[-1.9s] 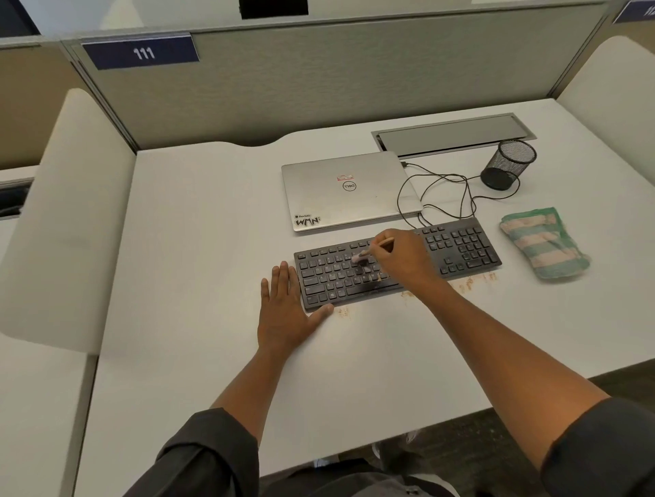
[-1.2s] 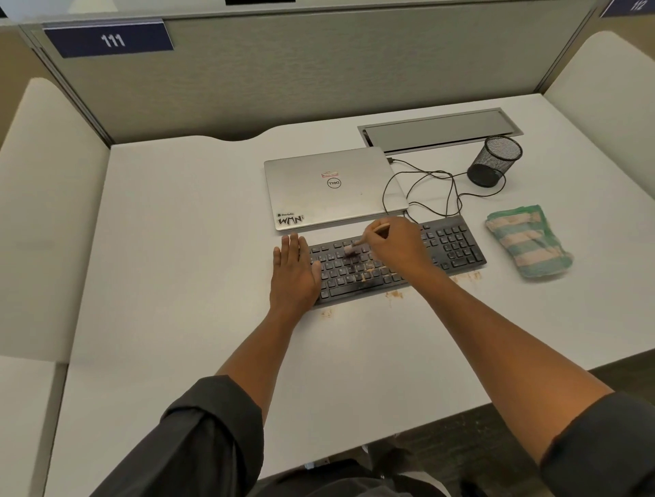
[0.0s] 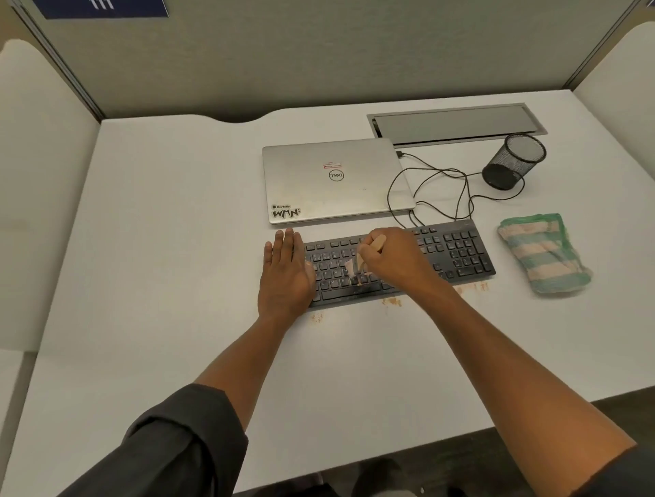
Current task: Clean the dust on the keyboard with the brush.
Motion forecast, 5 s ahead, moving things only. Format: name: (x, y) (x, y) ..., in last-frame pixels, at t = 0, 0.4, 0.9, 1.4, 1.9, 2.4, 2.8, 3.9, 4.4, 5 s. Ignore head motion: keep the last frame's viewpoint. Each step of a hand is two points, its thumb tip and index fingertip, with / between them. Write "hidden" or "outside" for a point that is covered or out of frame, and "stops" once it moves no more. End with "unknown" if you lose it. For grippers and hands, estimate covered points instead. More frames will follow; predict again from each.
small wooden-handled brush: (362, 259) (355, 269) (363, 266) (357, 272) (358, 275) (371, 275) (369, 272) (373, 251) (374, 260) (386, 236)
right hand: (364, 246)/(361, 256) (358, 253)/(358, 261) (367, 252)/(366, 260) (367, 263)/(363, 266) (370, 267)/(366, 271) (379, 264)/(376, 269) (376, 261)/(373, 265) (374, 234)/(375, 243) (375, 239)/(375, 252) (395, 218)/(391, 228)

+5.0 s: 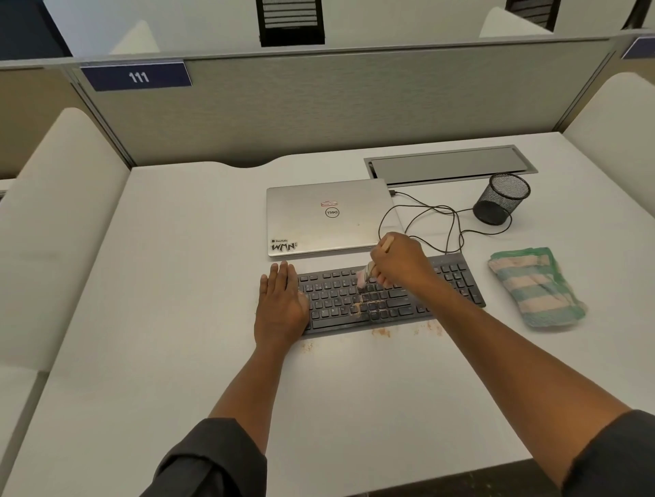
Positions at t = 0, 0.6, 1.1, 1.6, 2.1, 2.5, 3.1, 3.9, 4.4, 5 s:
small wooden-handled brush: (370, 267) (359, 270) (357, 277) (358, 290) (358, 295) (359, 297) (371, 306) (356, 321) (351, 306) (343, 282)
right hand: (378, 250)/(375, 259) (363, 254)/(364, 259) (363, 263)/(363, 271) (363, 273)/(365, 283) (360, 277)/(361, 284) (363, 279)/(364, 286) (373, 291)/(372, 300) (368, 316)/(361, 317) (358, 284)/(356, 294) (352, 269)/(347, 273)

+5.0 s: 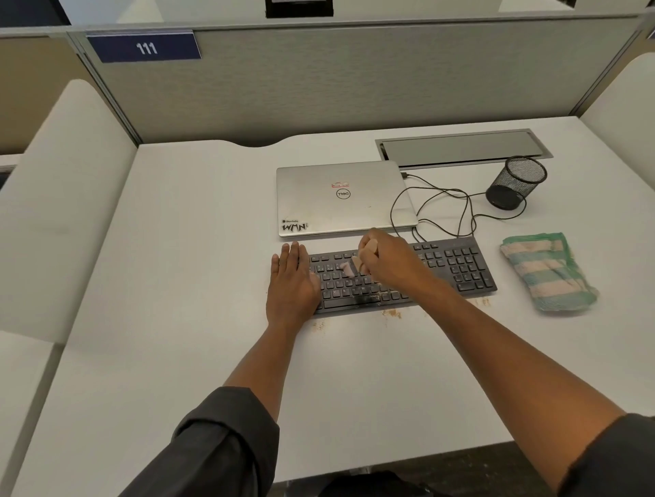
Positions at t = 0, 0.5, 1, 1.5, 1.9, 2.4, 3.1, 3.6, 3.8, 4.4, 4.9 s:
small wooden-handled brush: (357, 261) (352, 266) (372, 265) (387, 253) (382, 247) (383, 255) (390, 247) (393, 258) (393, 256) (385, 255) (385, 261)
right hand: (366, 249)/(361, 253) (361, 259)/(353, 263) (380, 255)/(371, 258) (394, 236)/(392, 244) (387, 236)/(380, 243) (389, 250)/(385, 260) (394, 246)/(388, 252) (396, 255)/(391, 263) (395, 251)/(390, 259) (391, 237)/(386, 247) (392, 241)/(390, 254)

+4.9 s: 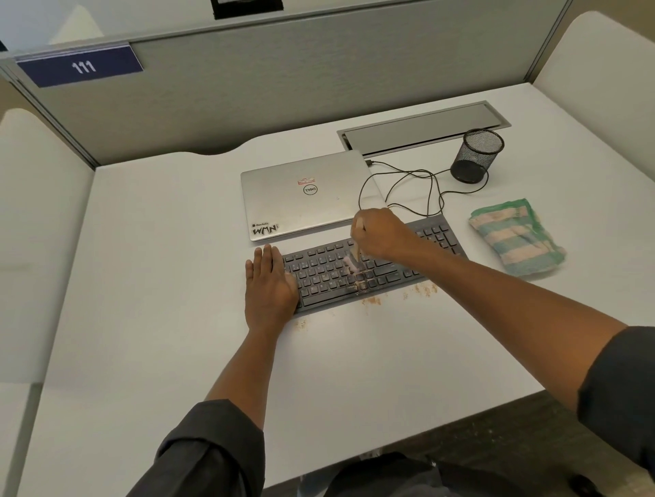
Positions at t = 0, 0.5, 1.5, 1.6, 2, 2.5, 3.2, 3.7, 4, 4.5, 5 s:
small wooden-handled brush: (355, 251) (353, 271) (350, 249) (345, 250) (356, 243) (365, 242) (375, 239) (372, 241) (367, 257) (370, 244) (372, 249)
right hand: (359, 230)/(359, 243) (352, 241)/(357, 260) (356, 226)/(356, 244) (354, 227)/(353, 244) (365, 224)/(360, 234) (372, 220)/(369, 234) (381, 216)/(381, 232) (368, 219)/(378, 235) (364, 237)/(368, 250) (371, 234)/(366, 242) (373, 240)/(373, 245)

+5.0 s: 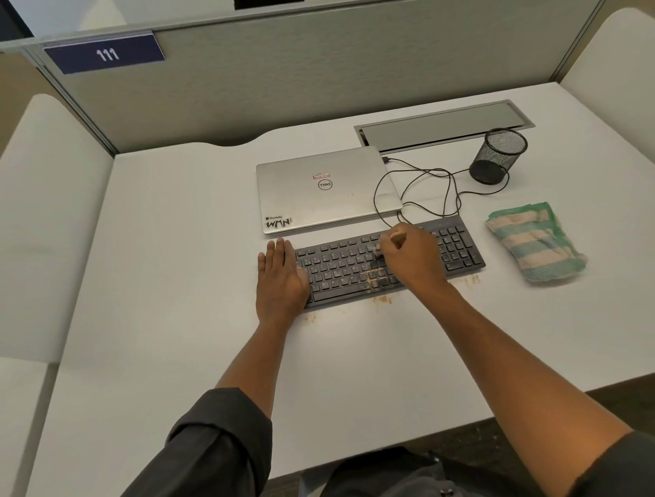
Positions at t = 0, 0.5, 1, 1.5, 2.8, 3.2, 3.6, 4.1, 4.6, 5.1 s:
small wooden-handled brush: (386, 247) (396, 263) (403, 265) (386, 273) (358, 261) (373, 258) (383, 251) (389, 252) (383, 248) (346, 252)
right hand: (388, 238)/(387, 243) (406, 261)/(398, 260) (409, 266)/(401, 265) (391, 270)/(384, 268) (356, 251)/(356, 255) (364, 245)/(366, 249) (382, 229)/(383, 242) (385, 233)/(389, 243) (375, 233)/(380, 235) (348, 250)/(347, 252)

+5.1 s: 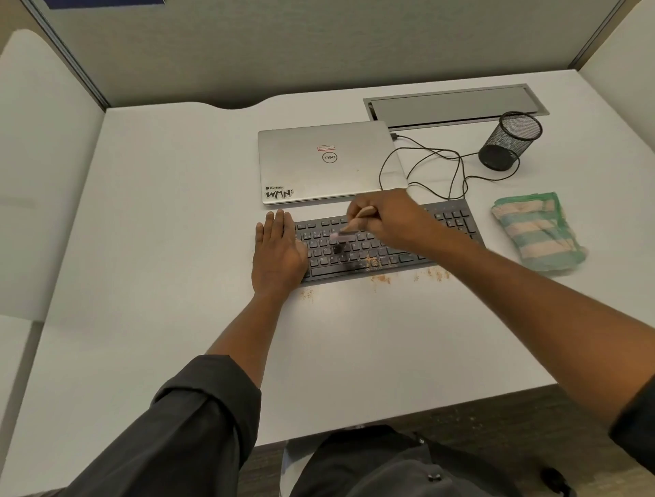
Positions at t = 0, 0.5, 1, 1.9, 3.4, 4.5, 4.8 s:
small wooden-handled brush: (350, 226) (355, 233) (357, 259) (400, 255) (399, 245) (411, 244) (434, 238)
right hand: (352, 224)/(351, 227) (358, 233)/(354, 235) (364, 266)/(358, 262) (404, 263)/(400, 254) (405, 231)/(402, 243) (422, 238)/(412, 238) (432, 233)/(433, 240)

